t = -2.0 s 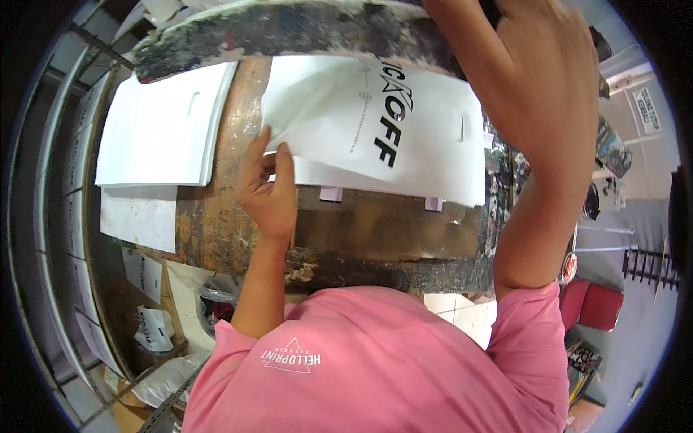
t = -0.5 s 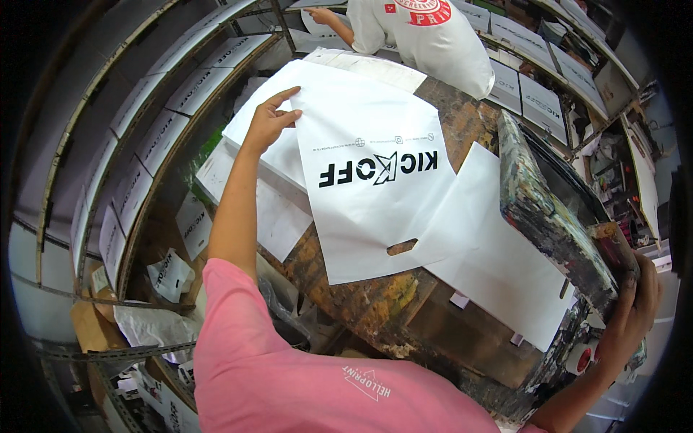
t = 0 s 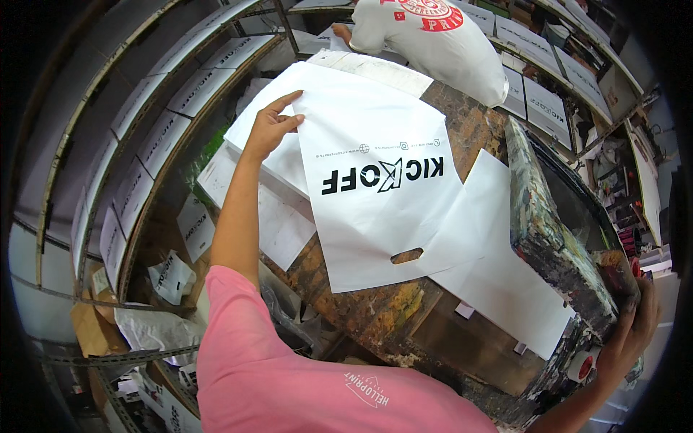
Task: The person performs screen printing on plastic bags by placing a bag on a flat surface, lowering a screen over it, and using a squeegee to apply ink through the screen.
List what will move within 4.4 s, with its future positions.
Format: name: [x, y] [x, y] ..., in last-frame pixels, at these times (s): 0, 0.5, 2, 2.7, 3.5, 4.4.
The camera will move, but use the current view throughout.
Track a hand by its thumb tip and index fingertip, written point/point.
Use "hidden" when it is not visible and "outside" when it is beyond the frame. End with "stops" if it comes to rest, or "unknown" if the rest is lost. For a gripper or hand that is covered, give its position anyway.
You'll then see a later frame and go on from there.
white plastic bag with KICKOFF print: [374, 179] [369, 174] [514, 101] [514, 101] [514, 101] hidden
white plastic bag with KICKOFF print: [498, 260] [498, 260] [498, 260] [498, 260] hidden [556, 283]
screen printing frame with green and black mesh: [563, 222] [558, 223] [526, 260] [516, 262] [553, 279] [615, 260]
wooden squeegee: [617, 276] [612, 282] [479, 329] [532, 206] [521, 310] [633, 215]
left hand: [303, 118]/[301, 94] [295, 117]/[292, 93] [397, 292]/[428, 303] [363, 302]/[409, 311] [364, 300]/[442, 311] [503, 264]/[497, 233]
right hand: [633, 301]/[640, 282] [625, 306]/[635, 287] [476, 344]/[489, 334] [527, 207]/[537, 203] [531, 344]/[551, 333] [663, 259]/[655, 258]

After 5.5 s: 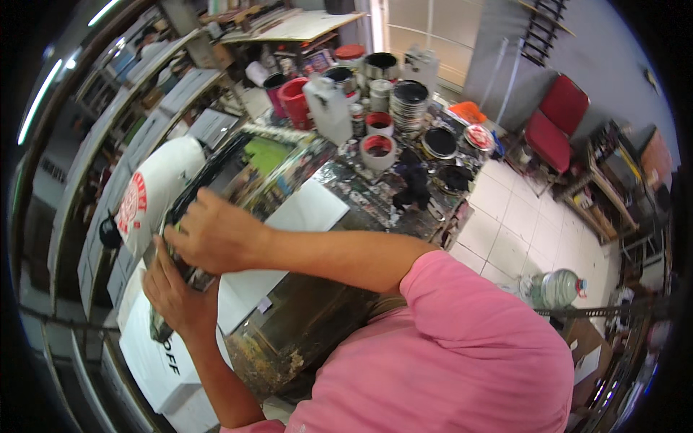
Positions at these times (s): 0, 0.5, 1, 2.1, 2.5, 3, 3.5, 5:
screen printing frame with green and black mesh: [244, 189] [251, 221] [254, 223] [239, 234] [236, 234] [251, 233] [251, 235] [254, 222]
wooden squeegee: [206, 244] [280, 267] stops
small black wiping pad: [455, 179] [453, 176] [468, 174] [227, 265] [237, 263] [224, 233] [220, 220] [273, 224]
left hand: [217, 266]/[160, 238] [248, 303]/[223, 279] [267, 307]/[241, 284] [266, 295]/[260, 280] [265, 293]/[260, 279] [272, 301]/[268, 287] [268, 301]/[265, 289] [273, 300]/[255, 286]
right hand: [189, 255]/[185, 235] [454, 175]/[456, 166] [473, 170]/[473, 164] [244, 261]/[240, 255] [258, 255]/[250, 255] [235, 230]/[234, 229] [228, 222]/[229, 221] [315, 100]/[333, 65]

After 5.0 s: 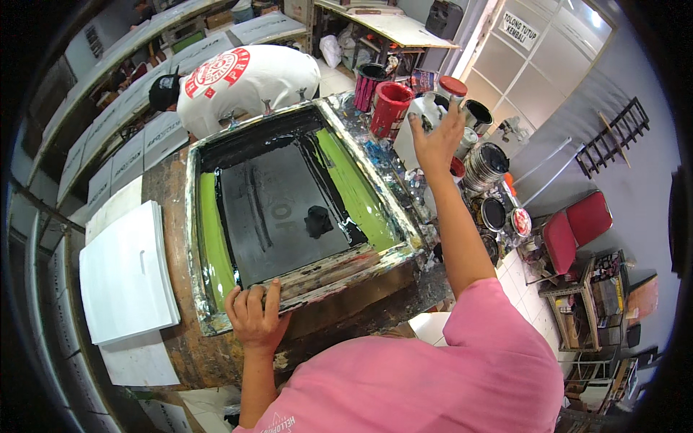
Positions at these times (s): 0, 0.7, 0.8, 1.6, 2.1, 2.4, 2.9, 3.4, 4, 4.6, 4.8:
screen printing frame with green and black mesh: [287, 206] [281, 212] [281, 212] [280, 212] [282, 211] [279, 206] [275, 210] [271, 213] [263, 211] [251, 211] [250, 209]
small black wiping pad: [317, 221] [317, 221] [317, 221] [317, 221] [317, 221] [317, 221] [316, 217] [318, 220] [314, 222] [263, 260] [264, 259]
white plastic jerrycan: [422, 132] [427, 205] [429, 225] [422, 233] [415, 124] stops
right hand: [411, 118]/[447, 98] [418, 163]/[415, 128] [405, 198]/[396, 161] [386, 224]/[367, 187] [427, 89]/[447, 70] [413, 112]/[440, 100] [334, 222]/[313, 218] [329, 220]/[313, 216] [323, 217]/[318, 213] [281, 260]/[266, 260] [286, 260]/[269, 262]

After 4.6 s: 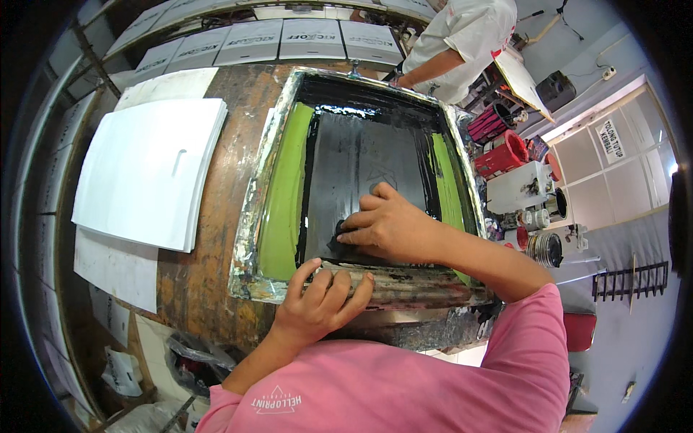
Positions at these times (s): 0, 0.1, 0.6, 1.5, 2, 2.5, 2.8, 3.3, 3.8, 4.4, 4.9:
screen printing frame with green and black mesh: [366, 184] [366, 181] [362, 184] [365, 182] [368, 188] [410, 205] [427, 215] [433, 211] [420, 208] [399, 190] [388, 188]
small black wiping pad: [342, 237] [343, 237] [353, 137] [351, 144] [333, 198] [554, 228] [525, 315] [503, 318] hidden hidden hidden
dark ink-stained cloth: [492, 304] [492, 304] [492, 304] [492, 304] [492, 304] [492, 304] [492, 304] [497, 293] [449, 303] hidden hidden
left hand: [351, 289]/[367, 278] [351, 289]/[367, 278] [351, 290]/[369, 279] [348, 287]/[367, 276] [350, 287]/[366, 275] [335, 282]/[360, 253] [347, 276]/[367, 246] [340, 275]/[368, 244] [334, 281]/[366, 246] [371, 299]/[360, 260] [373, 301]/[360, 262]
right hand: [363, 248]/[346, 239] [367, 250]/[346, 242] [361, 138]/[354, 136] [362, 146]/[353, 145] [349, 200]/[341, 199] [562, 241]/[561, 220] [524, 316]/[529, 308] [471, 298]/[487, 286] [448, 300]/[445, 289] unknown

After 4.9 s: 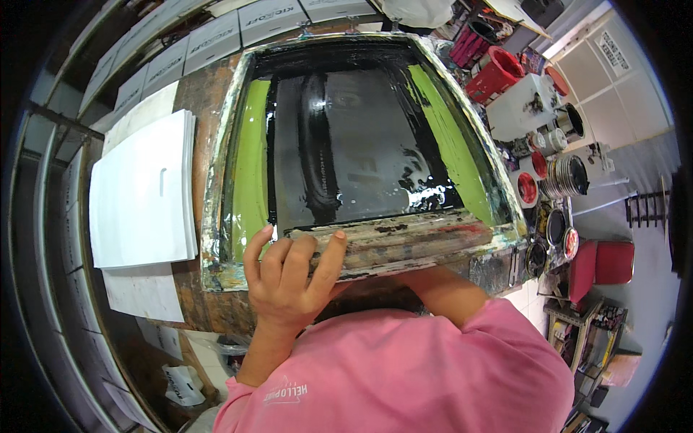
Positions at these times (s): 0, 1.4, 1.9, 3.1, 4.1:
screen printing frame with green and black mesh: [346, 146] [359, 132] [353, 137] [364, 138] [414, 134]
left hand: [361, 273]/[332, 235] [354, 262]/[323, 215] [354, 263]/[325, 217] [356, 266]/[319, 217] [328, 220]/[293, 139]

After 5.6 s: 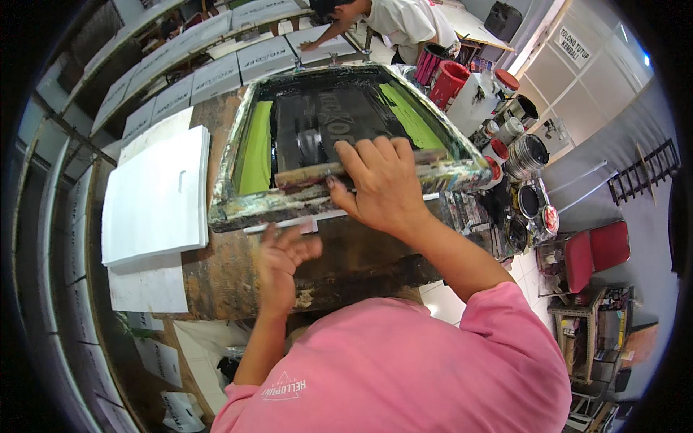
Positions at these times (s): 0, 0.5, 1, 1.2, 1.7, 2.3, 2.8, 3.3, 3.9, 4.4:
screen printing frame with green and black mesh: [330, 135] [333, 158] stops
wooden squeegee: [363, 168] [365, 221] [358, 224] [358, 224] [358, 224] [358, 224] [362, 226] [359, 213] [362, 212] [363, 229]
left hand: [279, 267]/[289, 219] [278, 240]/[294, 232] [300, 226]/[298, 229] [297, 226]/[295, 230] [292, 224]/[291, 230] [299, 227]/[295, 231] [294, 227]/[298, 232] [276, 237]/[292, 232] [278, 244]/[302, 248] [271, 257]/[299, 254]
right hand: [340, 185]/[345, 150] [355, 240]/[350, 188] [393, 210]/[390, 174] [441, 197]/[428, 175] [495, 214]/[496, 204] [492, 204]/[504, 179] [363, 237]/[358, 214] [351, 222]/[352, 204] [355, 223]/[356, 207] [348, 241]/[351, 223]

